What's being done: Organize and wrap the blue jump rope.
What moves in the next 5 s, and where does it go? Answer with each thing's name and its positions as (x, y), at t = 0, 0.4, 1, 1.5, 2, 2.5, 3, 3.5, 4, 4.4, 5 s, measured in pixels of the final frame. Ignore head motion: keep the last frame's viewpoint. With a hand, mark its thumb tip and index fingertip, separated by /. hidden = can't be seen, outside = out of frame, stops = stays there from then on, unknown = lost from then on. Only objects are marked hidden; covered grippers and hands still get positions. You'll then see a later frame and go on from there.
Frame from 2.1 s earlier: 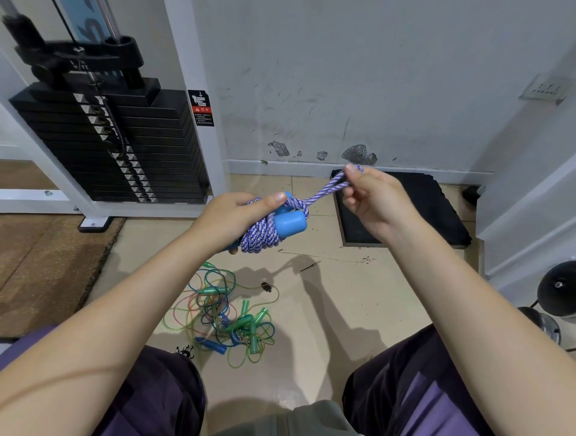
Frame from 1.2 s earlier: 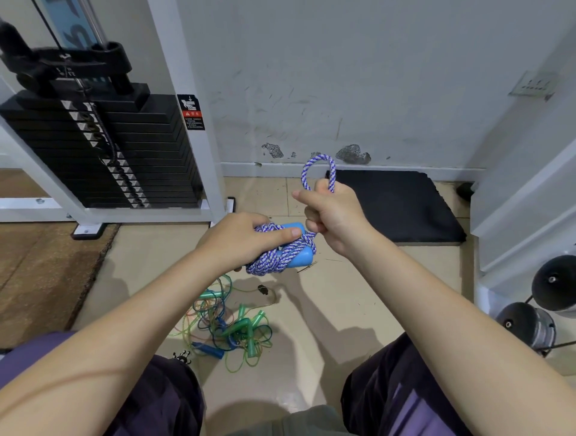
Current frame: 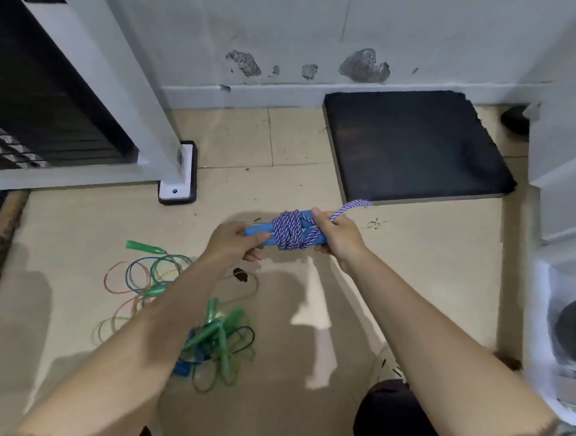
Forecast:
purple jump rope with blue handles: (292, 230) (315, 246) (315, 251) stops
tangled blue, green and orange jump ropes: (193, 319) (193, 319) (189, 323) (199, 318) (160, 341) outside outside outside outside outside outside
left hand: (266, 237)/(262, 239) (295, 249)/(291, 253) (187, 317)/(159, 286) (185, 303)/(173, 287) (97, 259)/(114, 226) outside outside/(140, 404) (83, 429)/outside (86, 373)/(104, 426) (121, 396)/(147, 407) (91, 324)/(117, 354)
right hand: (311, 209)/(309, 221) (328, 245)/(341, 243) (205, 306)/(226, 281) (216, 315)/(222, 315) (128, 246)/(125, 255) unknown

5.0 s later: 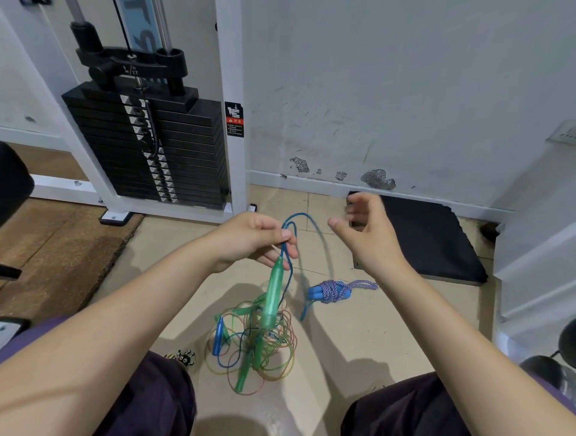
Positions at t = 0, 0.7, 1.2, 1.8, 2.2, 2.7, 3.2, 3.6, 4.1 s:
tangled blue, green and orange jump ropes: (259, 331) (261, 331) (258, 331) (264, 328) (263, 321) (261, 324) (264, 316) (260, 319) (263, 321)
left hand: (290, 234)/(295, 243) (307, 272)/(306, 270) (297, 224)/(298, 233) (297, 253)/(305, 259) (297, 227)/(304, 231) (289, 276)/(294, 270) (287, 221)/(287, 226) (292, 229)/(287, 231) (294, 252)/(297, 247)
right hand: (329, 220)/(343, 203) (324, 211)/(318, 210) (294, 272)/(293, 269) (326, 210)/(323, 208) (289, 271)/(289, 265) (321, 211)/(317, 209) (292, 262)/(295, 253) (286, 260)/(290, 255) (314, 216)/(311, 211)

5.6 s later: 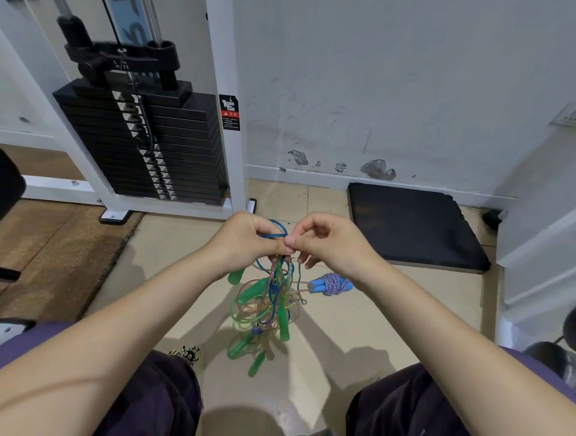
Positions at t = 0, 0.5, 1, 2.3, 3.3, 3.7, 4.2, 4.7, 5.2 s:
tangled blue, green and orange jump ropes: (267, 301) (267, 305) (267, 300) (266, 299) (265, 287) (273, 289) (274, 290) (275, 278) (278, 290)
left hand: (290, 251)/(289, 250) (296, 253)/(287, 247) (281, 251)/(262, 250) (294, 222)/(287, 229) (276, 213)/(268, 226) (287, 225)/(283, 236) (280, 224)/(275, 234) (265, 207)/(265, 216) (285, 229)/(288, 223)
right hand: (286, 241)/(294, 241) (293, 236)/(295, 242) (323, 200)/(323, 202) (278, 253)/(281, 246) (352, 197)/(353, 206) (292, 235)/(307, 228) (290, 242)/(304, 240) (327, 216)/(325, 225) (289, 240)/(311, 231)

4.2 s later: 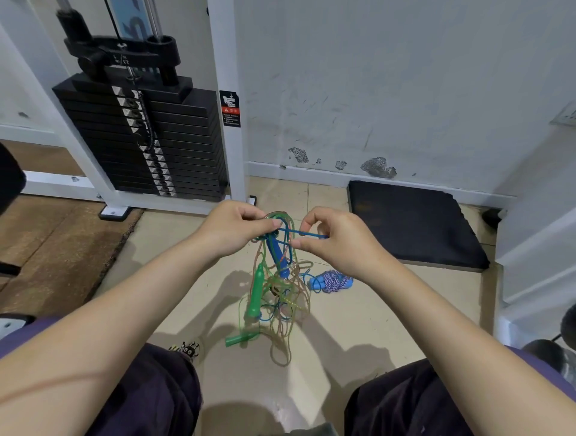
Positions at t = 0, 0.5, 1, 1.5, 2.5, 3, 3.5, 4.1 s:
tangled blue, green and orange jump ropes: (275, 286) (275, 274) (279, 286) (278, 276) (280, 282) (266, 270) (270, 273) (269, 276)
left hand: (280, 221)/(275, 230) (265, 203)/(266, 212) (286, 226)/(288, 220) (278, 217)/(286, 208) (286, 220)/(285, 222) (258, 190)/(264, 197) (266, 208)/(263, 211) (268, 212)/(267, 219)
right hand: (291, 239)/(305, 237) (327, 213)/(326, 221) (289, 236)/(312, 227) (297, 228)/(309, 232) (303, 221)/(302, 207) (299, 248)/(305, 244) (338, 192)/(335, 199) (321, 214)/(322, 212)

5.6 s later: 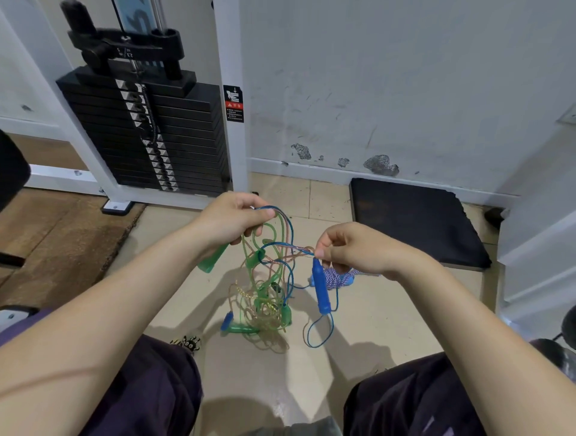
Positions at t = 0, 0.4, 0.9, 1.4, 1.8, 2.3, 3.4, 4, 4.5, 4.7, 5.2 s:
tangled blue, green and orange jump ropes: (267, 286) (269, 302) (276, 302) (272, 303) (272, 298) (269, 304) stops
left hand: (273, 212)/(272, 217) (254, 205)/(256, 215) (292, 247)/(298, 232) (298, 247)/(300, 239) (292, 226)/(290, 229) (284, 235)/(289, 224) (285, 230)/(284, 233) (282, 224)/(281, 230) (273, 222)/(267, 228) (274, 232)/(270, 236) (288, 235)/(287, 227)
right hand: (315, 254)/(318, 260) (309, 249)/(311, 251) (308, 220)/(307, 222) (330, 193)/(332, 192) (314, 223)/(309, 214) (295, 243)/(311, 233) (333, 201)/(332, 203) (310, 220)/(313, 225) (323, 212)/(330, 215) (323, 215)/(330, 220) (308, 218)/(309, 220)

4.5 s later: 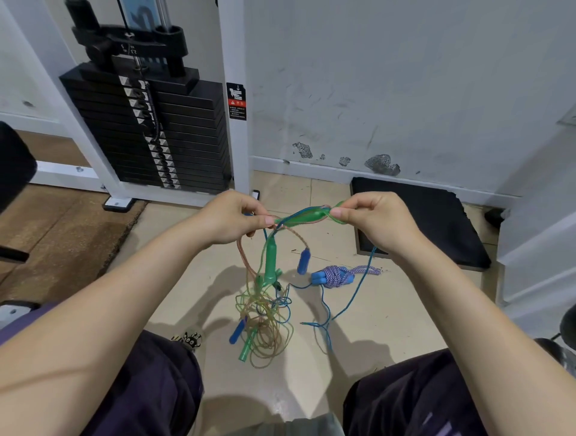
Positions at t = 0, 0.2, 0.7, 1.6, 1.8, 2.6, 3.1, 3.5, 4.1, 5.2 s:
left hand: (276, 219)/(270, 226) (276, 229)/(273, 233) (291, 232)/(290, 224) (290, 237)/(281, 231) (286, 239)/(286, 230) (308, 249)/(299, 224) (296, 231)/(295, 224) (302, 235)/(302, 227) (301, 223)/(305, 206) (307, 225)/(304, 227)
right hand: (326, 210)/(333, 213) (326, 213)/(332, 218) (311, 215)/(312, 218) (320, 211)/(317, 220) (317, 212)/(326, 220) (336, 184)/(346, 205) (331, 212)/(347, 212) (305, 227)/(302, 218) (315, 209)/(314, 205) (308, 227)/(310, 217)

